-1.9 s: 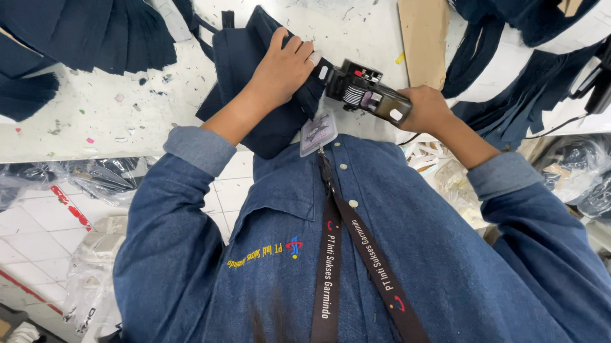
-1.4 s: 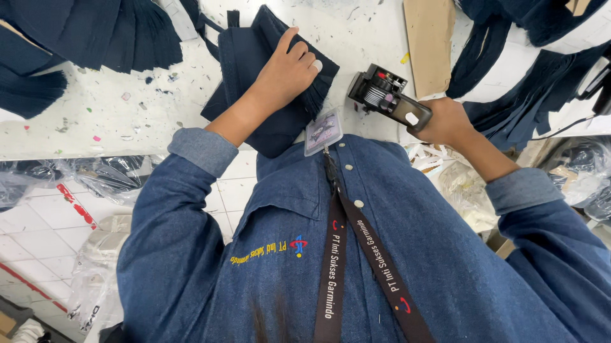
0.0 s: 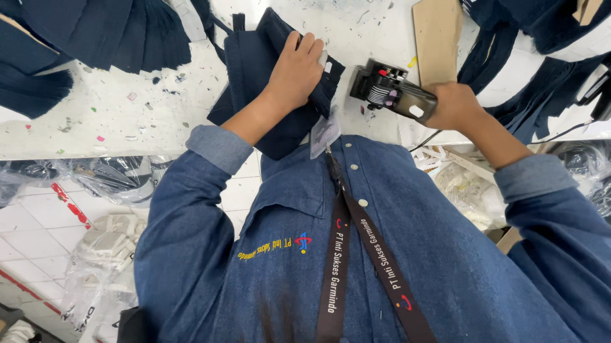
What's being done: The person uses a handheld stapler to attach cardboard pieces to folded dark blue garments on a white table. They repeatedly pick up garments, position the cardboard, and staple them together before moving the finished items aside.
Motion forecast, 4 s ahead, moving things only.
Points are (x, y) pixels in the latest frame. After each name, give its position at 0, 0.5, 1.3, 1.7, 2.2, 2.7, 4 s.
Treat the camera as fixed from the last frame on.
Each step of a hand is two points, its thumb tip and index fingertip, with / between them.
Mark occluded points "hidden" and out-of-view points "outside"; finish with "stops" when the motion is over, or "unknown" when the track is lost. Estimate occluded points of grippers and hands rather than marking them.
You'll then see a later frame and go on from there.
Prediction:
black handheld label gun: (391, 91) (394, 94) (428, 50) (429, 57) stops
large stack of navy fabric panels: (272, 86) (276, 85) (278, 99) (276, 110) (292, 114) (292, 114) (286, 105)
navy fabric tie strip: hidden hidden hidden (310, 161) (336, 151) (347, 153) (293, 133)
left hand: (309, 85)/(308, 79) (308, 66)/(311, 78) (279, 66)/(247, 80) (269, 106)/(215, 68) (242, 125)/(227, 104) (202, 126)/(205, 120) (284, 147)/(282, 160)
right hand: (424, 120)/(430, 113) (418, 134)/(430, 127) (424, 101)/(443, 95) (395, 127)/(425, 115) (356, 119)/(358, 102) (378, 138)/(370, 144) (307, 96)/(302, 114)

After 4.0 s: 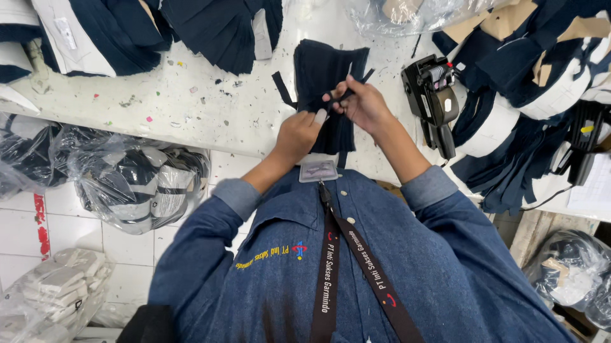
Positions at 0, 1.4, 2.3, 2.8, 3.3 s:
large stack of navy fabric panels: (327, 95) (339, 140) (341, 149) (330, 140) (126, 7)
navy fabric tie strip: (334, 101) (314, 142) (336, 149) (332, 135) (156, 34)
left hand: (319, 124)/(315, 137) (305, 144)/(312, 154) (331, 149)/(336, 143) (334, 135)/(330, 129) (194, 75)/(160, 48)
right hand: (347, 80)/(341, 94) (324, 153)/(315, 140) (344, 159)/(343, 160) (343, 137)/(342, 141) (221, 61)/(227, 30)

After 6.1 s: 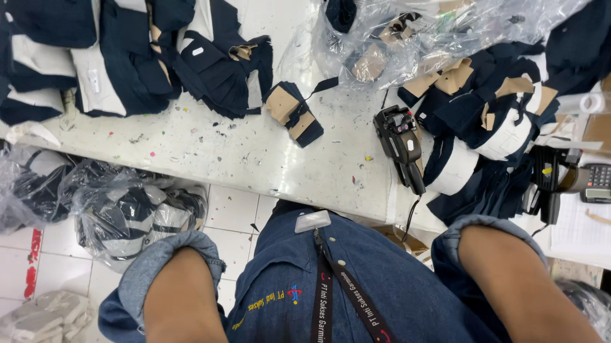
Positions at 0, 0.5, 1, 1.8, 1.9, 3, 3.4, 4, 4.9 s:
black handheld label gun: (401, 143) (401, 143) (401, 143) (401, 143) (401, 143) (401, 143) (389, 150) (358, 160) (370, 203)
small navy fabric stack with cardboard: (294, 114) (294, 114) (292, 127) (336, 147) (338, 150) (299, 163) (301, 163) (297, 159) (304, 154)

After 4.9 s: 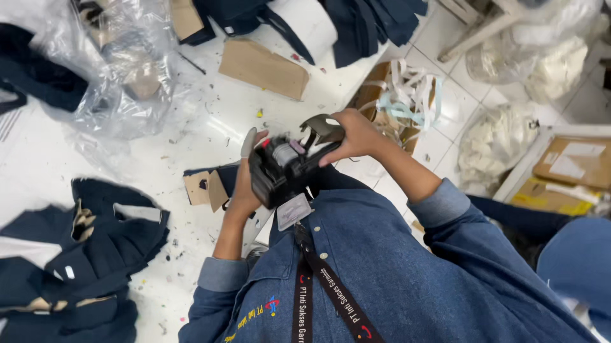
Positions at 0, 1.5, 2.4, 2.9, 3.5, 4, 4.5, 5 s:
black handheld label gun: (291, 162) (378, 257) (384, 239) (454, 199) (469, 213) (327, 182) (314, 185) (306, 186)
small navy fabric stack with cardboard: (212, 186) (212, 186) (212, 186) (212, 186) (212, 186) (221, 184) (241, 176) (240, 175)
left hand: (282, 178)/(255, 139) (389, 241)/(353, 216) (394, 228)/(362, 206) (436, 220)/(421, 178) (439, 240)/(437, 178) (245, 186)/(235, 176) (257, 178)/(249, 188) (248, 178)/(246, 195)
right hand: (315, 166)/(327, 139) (421, 220)/(404, 198) (436, 196)/(416, 179) (467, 193)/(454, 180) (481, 214)/(467, 161) (364, 196)/(353, 182) (343, 195)/(344, 188) (336, 198)/(339, 189)

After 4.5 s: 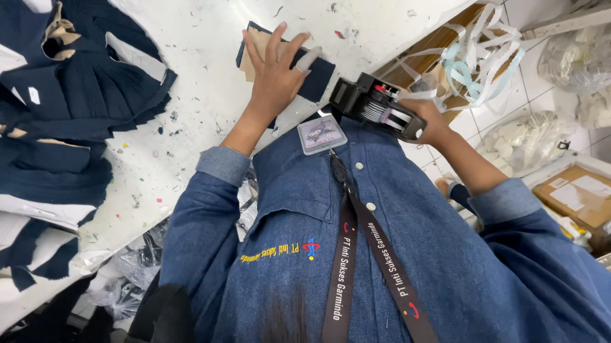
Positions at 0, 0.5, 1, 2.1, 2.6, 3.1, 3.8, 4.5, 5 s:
black handheld label gun: (376, 106) (366, 106) (358, 103) (364, 117) (358, 120) (359, 120) (354, 114) (371, 109) (358, 114)
left hand: (309, 69)/(296, 79) (299, 64)/(290, 85) (296, 64)/(293, 81) (299, 66)/(298, 82) (300, 68)/(293, 84) (301, 66)/(296, 81) (300, 68)/(304, 80) (300, 66)/(295, 75) (295, 64)/(289, 77)
right hand: (394, 133)/(399, 125) (385, 133)/(392, 124) (382, 129)/(389, 124) (380, 136)/(392, 135) (379, 145)/(388, 139) (378, 141)/(388, 140) (374, 143)/(381, 136) (384, 142)/(397, 136) (385, 144)/(387, 133)

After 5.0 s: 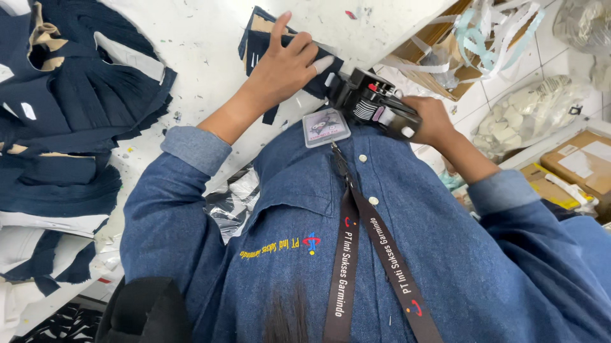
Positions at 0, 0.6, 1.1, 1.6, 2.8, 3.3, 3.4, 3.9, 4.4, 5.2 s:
black handheld label gun: (374, 103) (377, 108) (378, 106) (376, 109) (380, 108) (370, 98) (372, 93) (380, 100) (379, 111) (406, 52)
small navy fabric stack with cardboard: (290, 54) (289, 54) (289, 54) (291, 55) (303, 59) (295, 61) (292, 62) (291, 66) (290, 69) (293, 64)
left hand: (308, 56)/(302, 72) (311, 61)/(306, 75) (307, 62)/(305, 77) (311, 64)/(307, 76) (316, 61)/(312, 80) (305, 66)/(311, 77) (310, 65)/(311, 77) (310, 69)/(306, 86) (300, 70)/(307, 88) (305, 72)/(309, 76)
right hand: (404, 134)/(406, 122) (397, 128)/(404, 126) (394, 136)/(404, 127) (398, 132)/(407, 129) (400, 133)/(407, 126) (390, 131)/(392, 119) (392, 130)/(397, 118) (404, 136)/(414, 129) (394, 135)/(402, 130) (419, 99)/(429, 94)

